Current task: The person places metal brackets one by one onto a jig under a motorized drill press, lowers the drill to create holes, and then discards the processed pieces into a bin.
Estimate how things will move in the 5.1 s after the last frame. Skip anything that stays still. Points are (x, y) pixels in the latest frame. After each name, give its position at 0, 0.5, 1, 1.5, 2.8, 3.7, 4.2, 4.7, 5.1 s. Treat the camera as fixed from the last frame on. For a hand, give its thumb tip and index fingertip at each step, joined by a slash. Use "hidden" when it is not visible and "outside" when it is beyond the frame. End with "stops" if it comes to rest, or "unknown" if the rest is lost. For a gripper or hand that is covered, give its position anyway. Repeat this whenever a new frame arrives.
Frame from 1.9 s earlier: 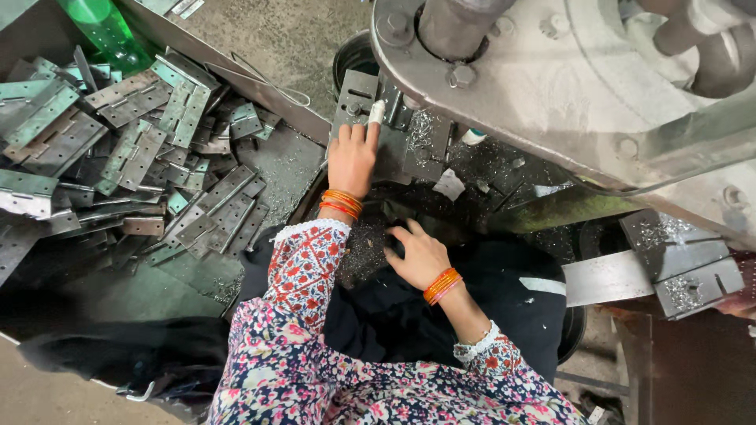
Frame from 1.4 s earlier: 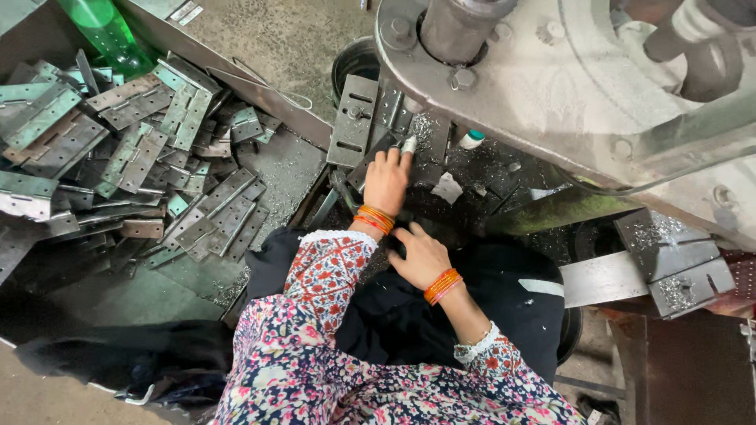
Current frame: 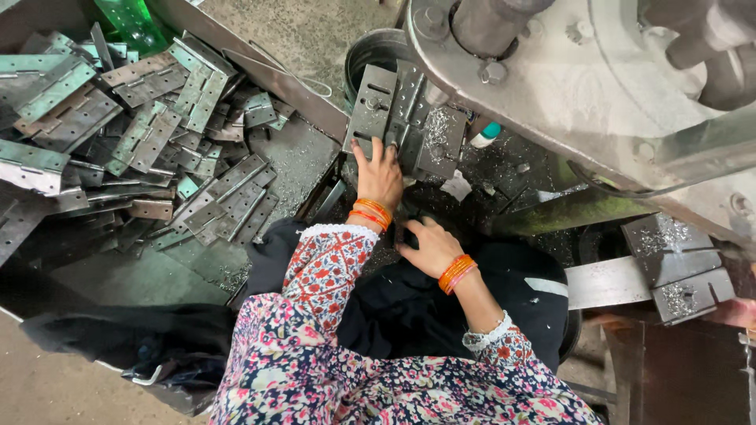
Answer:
bent metal lever with black grip: (404, 222) (406, 232) (403, 235) (404, 252) (405, 241) (406, 244) (403, 232) stops
left hand: (399, 173)/(391, 162) (401, 158)/(394, 152) (393, 170)/(389, 163) (396, 157)/(390, 151) (396, 160)/(398, 145) (391, 155)/(394, 145) (388, 162)/(391, 150) (397, 155)/(393, 142) (393, 160)/(394, 148)
right hand: (398, 249)/(405, 226) (402, 266)/(409, 243) (401, 263)/(407, 242) (394, 282)/(396, 265) (400, 275)/(404, 255) (398, 274)/(402, 258) (401, 259)/(404, 240) (399, 273)/(401, 250) (401, 265)/(404, 243)

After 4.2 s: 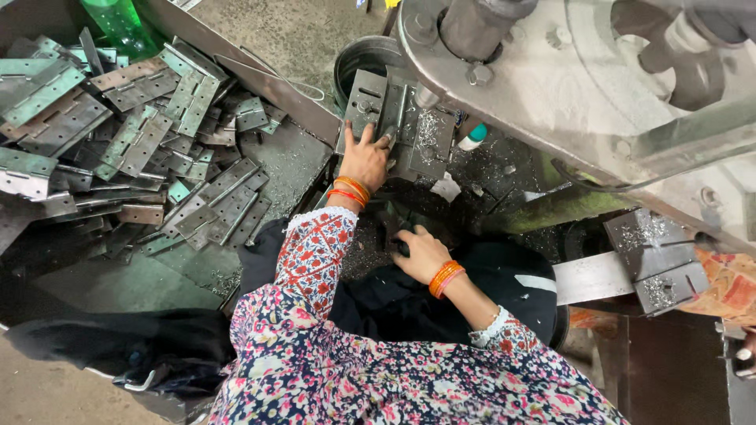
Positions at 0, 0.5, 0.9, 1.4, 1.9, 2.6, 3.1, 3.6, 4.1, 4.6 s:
steel hinge with holes: (400, 118) (400, 116) (400, 116) (405, 114) (407, 113) (402, 107) (404, 107) (402, 99) (397, 142) (400, 142)
left hand: (381, 161)/(384, 149) (390, 155)/(387, 142) (386, 159)/(387, 148) (388, 145)/(391, 134) (389, 142)/(392, 134) (390, 147)/(391, 132) (392, 137)/(391, 127) (391, 134)/(389, 113) (391, 188)/(386, 172) (387, 166)/(390, 148)
right hand: (396, 256)/(398, 237) (393, 270)/(395, 248) (396, 262)/(398, 240) (396, 258)/(399, 238) (398, 258)/(400, 235) (392, 273)/(394, 253) (397, 270)/(400, 247) (395, 267)/(397, 244) (396, 247)/(399, 227) (394, 248)/(398, 228)

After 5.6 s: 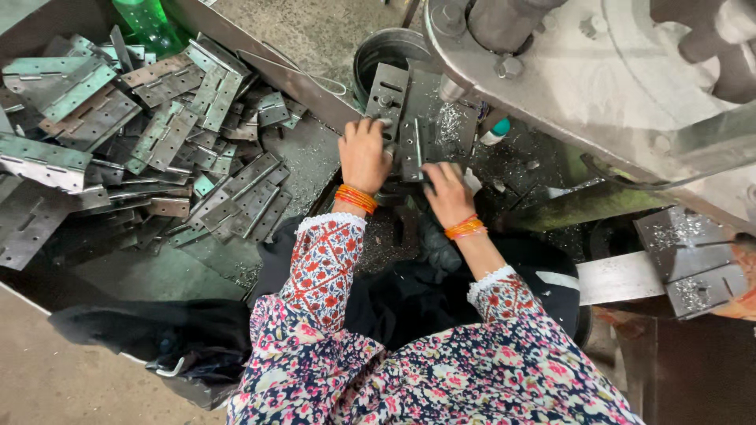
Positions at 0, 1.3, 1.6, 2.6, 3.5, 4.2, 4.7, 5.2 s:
steel hinge with holes: (415, 149) (414, 122) (414, 120) (419, 101) (333, 149) (284, 167) (250, 179) (250, 179)
steel hinge with holes: (263, 214) (263, 214) (263, 214) (263, 214) (263, 214) (270, 207) (289, 134) (415, 141)
bent metal lever with black grip: (432, 236) (413, 224) (412, 246) (416, 225) (418, 223) (416, 223) (416, 215) (415, 222)
left hand: (392, 146)/(386, 120) (402, 151)/(400, 145) (401, 149)/(400, 134) (409, 144)/(409, 124) (343, 143)/(333, 126) (269, 218)/(237, 200) (291, 141)/(271, 113) (412, 167)/(398, 144)
right hand: (429, 186)/(425, 167) (411, 250)/(414, 227) (406, 273)/(407, 253) (415, 245)/(419, 225) (417, 241)/(417, 220) (413, 236)/(414, 221) (411, 234)/(413, 218) (411, 241)/(414, 224)

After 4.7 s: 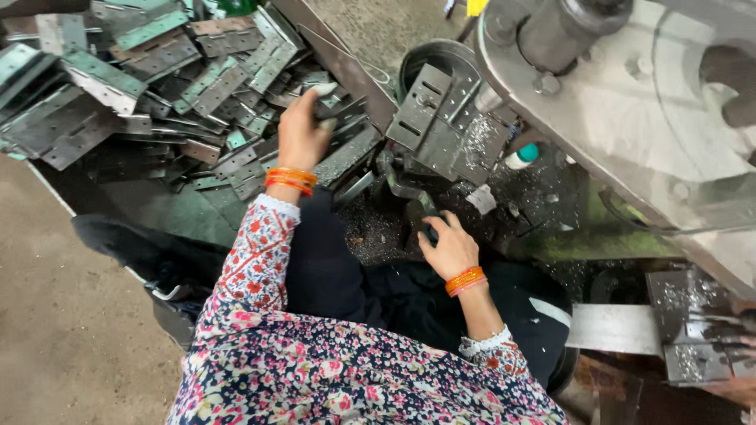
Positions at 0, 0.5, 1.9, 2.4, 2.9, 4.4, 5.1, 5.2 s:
steel hinge with holes: (331, 114) (444, 150) (452, 120) (453, 110) (455, 103) (451, 110) (455, 105) (451, 110)
bent metal lever with black grip: (429, 220) (429, 223) (422, 234) (421, 237) (426, 220) (422, 220) (422, 236) (419, 229)
left hand: (330, 123)/(319, 93) (435, 175)/(426, 151) (423, 168)/(429, 154) (426, 168)/(432, 150) (431, 152)/(429, 146) (435, 139)/(439, 120) (437, 136)/(442, 117) (432, 147)/(437, 127)
right hand: (420, 236)/(425, 221) (417, 243)/(424, 228) (413, 261)/(422, 236) (408, 273)/(415, 248) (423, 244)/(430, 225) (417, 242)/(425, 223) (415, 257)/(423, 237) (413, 248)/(420, 230)

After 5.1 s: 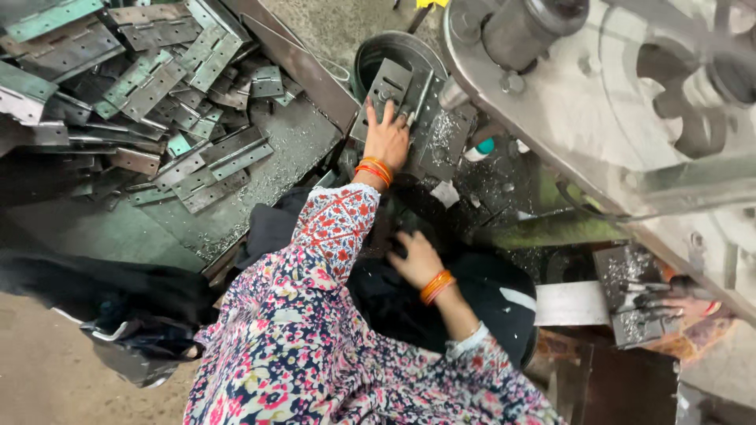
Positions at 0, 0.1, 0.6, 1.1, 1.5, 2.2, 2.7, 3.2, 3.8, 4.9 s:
steel hinge with holes: (421, 104) (417, 109) (406, 147) (402, 149) (421, 155) (406, 158) (406, 145) (402, 127) (388, 122) (393, 125)
bent metal lever with black grip: (398, 236) (395, 231) (402, 227) (399, 229) (430, 232) stops
left hand: (404, 134)/(407, 116) (399, 145)/(403, 125) (385, 188)/(390, 174) (397, 175)/(399, 161) (386, 143)/(385, 130) (385, 154)/(393, 126) (378, 174)/(404, 147) (374, 164)/(384, 144) (357, 152)/(376, 127) (363, 167)/(370, 146)
right hand: (390, 257)/(397, 236) (389, 249)/(394, 230) (389, 247)/(393, 229) (387, 245)/(391, 228) (425, 193)/(442, 176) (411, 196)/(414, 181) (401, 200)/(404, 179) (441, 254)/(444, 230) (519, 301)/(525, 278) outside

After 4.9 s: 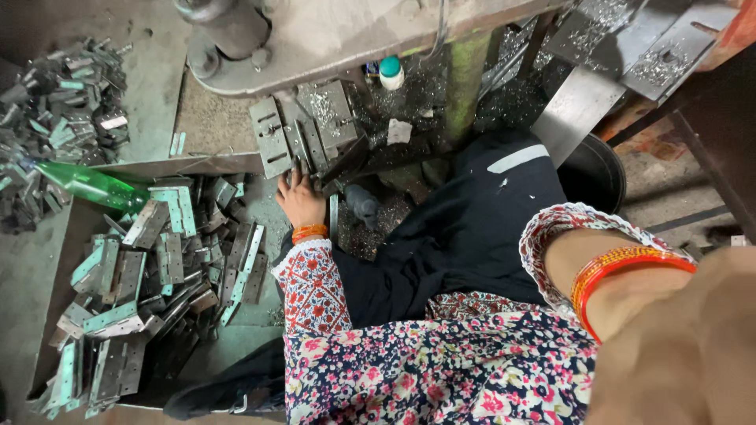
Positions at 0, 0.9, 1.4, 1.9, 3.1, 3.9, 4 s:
steel hinge with holes: (305, 146) (303, 144) (305, 146) (307, 148) (305, 129) (309, 127) (313, 128)
left hand: (314, 191)/(306, 174) (316, 190)/(305, 170) (318, 188)/(307, 174) (321, 189)/(310, 174) (322, 177)/(308, 160) (321, 173)/(308, 149) (327, 171)/(311, 147)
right hand: (697, 402)/(702, 376) (569, 295)/(545, 253) (531, 281)/(513, 244) (477, 248)/(472, 222) (424, 238)/(408, 220) (408, 236)/(385, 212) (401, 228)/(380, 202)

